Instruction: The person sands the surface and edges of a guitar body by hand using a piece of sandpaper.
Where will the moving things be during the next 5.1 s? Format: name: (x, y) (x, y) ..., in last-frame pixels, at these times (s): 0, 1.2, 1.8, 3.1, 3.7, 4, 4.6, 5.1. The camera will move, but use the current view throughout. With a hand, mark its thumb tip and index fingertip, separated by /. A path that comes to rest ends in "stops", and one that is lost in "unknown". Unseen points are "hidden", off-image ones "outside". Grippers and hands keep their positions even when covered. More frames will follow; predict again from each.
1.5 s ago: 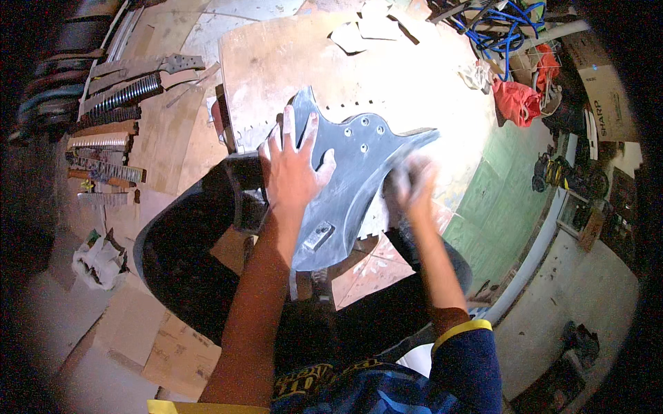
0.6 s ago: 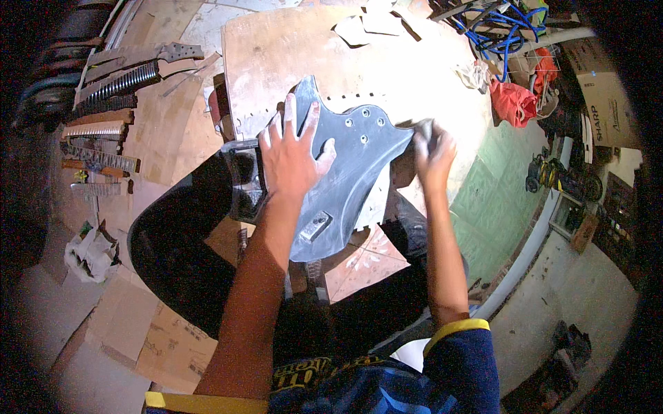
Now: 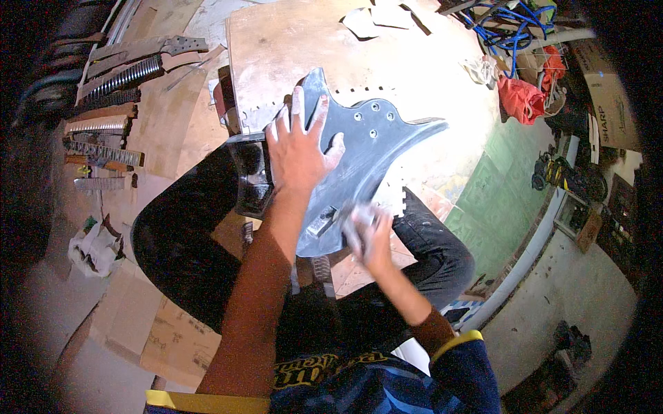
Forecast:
grey sanding block: (354, 221) (374, 208) (380, 200) (391, 156) (361, 225) (376, 181) (360, 221) (374, 168)
right hand: (357, 223)/(360, 207) (364, 212)/(376, 198) (369, 200)/(383, 186) (376, 176)/(392, 166) (354, 214)/(366, 202) (359, 195)/(375, 186) (353, 216)/(366, 208) (360, 186)/(382, 175)

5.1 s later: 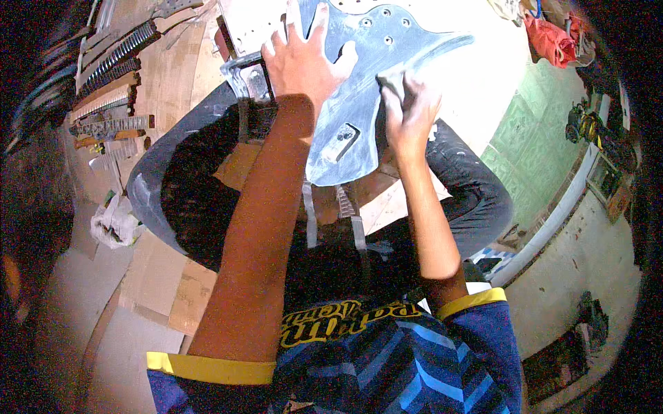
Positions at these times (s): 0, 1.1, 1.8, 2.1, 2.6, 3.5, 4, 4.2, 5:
grey guitar body: (352, 83) (351, 82) (351, 81) (344, 87) (339, 72) (348, 77) (348, 81) (348, 83) (357, 80)
grey sanding block: (394, 84) (387, 140) (376, 155) (390, 104) (372, 139) (379, 142) (407, 73) (395, 89) (448, 68)
left hand: (350, 49)/(323, 9) (348, 49)/(321, 6) (345, 51)/(319, 8) (343, 54)/(320, 12) (330, 53)/(309, 10) (331, 55)/(313, 12) (334, 54)/(313, 11) (333, 54)/(313, 13) (330, 57)/(309, 16)
right hand: (380, 104)/(403, 92) (377, 135)/(394, 119) (369, 154)/(387, 144) (379, 117)/(394, 106) (365, 139)/(378, 121) (371, 132)/(381, 117) (397, 81)/(411, 69) (384, 97)/(397, 81) (429, 60)/(443, 56)

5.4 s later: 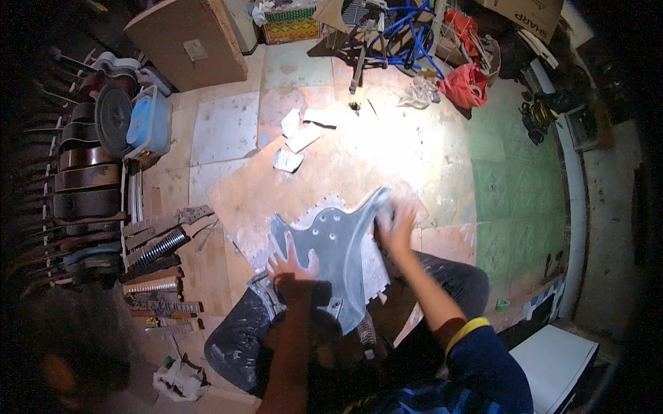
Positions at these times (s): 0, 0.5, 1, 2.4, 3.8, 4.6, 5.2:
grey sanding block: (386, 211) (360, 242) (384, 211) (362, 233) (371, 225) (347, 287) (360, 263)
right hand: (374, 217)/(384, 206) (360, 241)/(368, 228) (375, 215)/(383, 202) (365, 234)/(374, 218) (367, 227)/(373, 213) (350, 280)/(352, 264) (353, 274)/(351, 262)

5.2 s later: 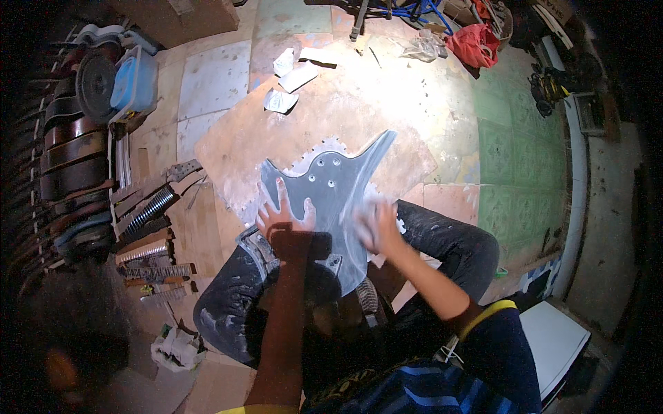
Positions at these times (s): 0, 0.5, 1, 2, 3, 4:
grey guitar body: (319, 215) (324, 215) (324, 218) (315, 214) (297, 215) (297, 312)
grey sanding block: (365, 215) (340, 147) (383, 109) (416, 168) (388, 161) (404, 183)
left hand: (305, 204)/(278, 180) (301, 199)/(281, 177) (300, 196)/(283, 174) (361, 186)/(371, 166) (306, 91)/(290, 78) (174, 335)/(130, 326)
right hand: (356, 228)/(354, 214) (338, 168)/(335, 150) (378, 124)/(384, 107) (414, 172)/(423, 160) (382, 160)/(403, 156) (333, 213)/(333, 190)

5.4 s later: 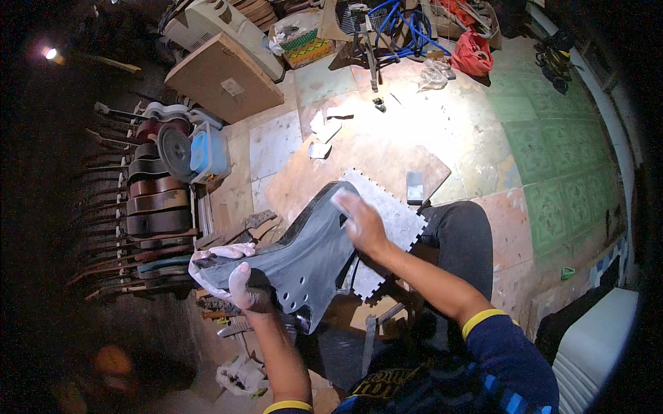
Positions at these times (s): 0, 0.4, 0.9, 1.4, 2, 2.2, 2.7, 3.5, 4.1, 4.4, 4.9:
grey guitar body: (302, 259) (301, 262) (303, 259) (299, 258) (304, 256) (301, 256) (306, 257) (311, 267) (319, 283) (324, 289) (312, 297)
small folded sandpaper piece: (341, 199) (338, 208) (337, 212) (335, 213) (344, 191) (339, 202) (326, 215) (312, 232) (337, 235) (346, 217) (323, 251)
left hand: (243, 266)/(202, 249) (240, 267)/(203, 250) (237, 265)/(197, 249) (235, 263)/(196, 246) (236, 256)/(200, 239) (236, 254)/(200, 238) (243, 255)/(203, 242) (257, 282)/(213, 266) (292, 304)/(248, 277) (295, 310)/(253, 283) (276, 324)/(239, 298)
right hand: (353, 223)/(337, 204) (352, 226)/(333, 207) (351, 228)/(333, 209) (349, 228)/(330, 210) (354, 218)/(337, 194) (351, 226)/(331, 204) (343, 229)/(324, 203) (340, 240)/(310, 223) (356, 268)/(328, 235) (356, 256)/(333, 222) (353, 267)/(323, 243)

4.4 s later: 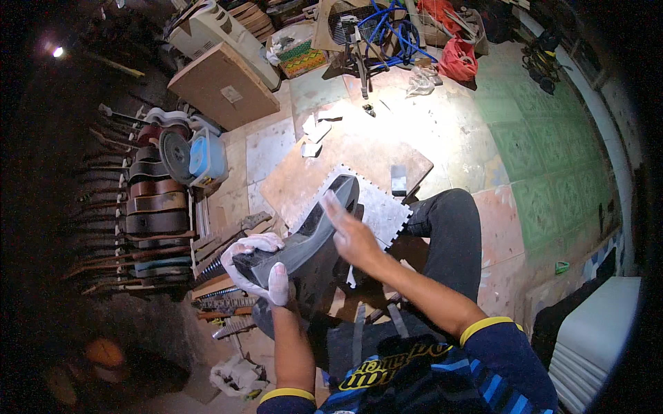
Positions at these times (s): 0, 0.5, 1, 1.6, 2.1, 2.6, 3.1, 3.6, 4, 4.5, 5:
grey guitar body: (305, 250) (295, 261) (308, 251) (311, 253) (303, 257) (299, 266) (303, 264) (300, 268) (302, 260) stops
small folded sandpaper piece: (329, 202) (309, 234) (353, 186) (287, 273) (297, 255) (272, 294) (307, 252) (305, 248) (323, 208) (295, 250) (328, 186)
left hand: (279, 267)/(243, 247) (262, 283)/(230, 263) (275, 287)/(241, 266) (275, 290)/(244, 264) (263, 306)/(242, 271) (249, 319)/(244, 271) (251, 316)/(249, 274) (260, 293)/(236, 284) (251, 293)/(230, 278) (252, 293)/(229, 280) (260, 304)/(237, 290)
right hand: (340, 239)/(318, 205) (337, 250)/(308, 226) (358, 213)/(342, 187) (325, 305)/(285, 266) (324, 297)/(284, 260) (306, 329)/(267, 297) (321, 289)/(297, 254) (328, 258)/(304, 233) (333, 239)/(306, 218) (323, 263)/(290, 246) (338, 217)/(312, 195)

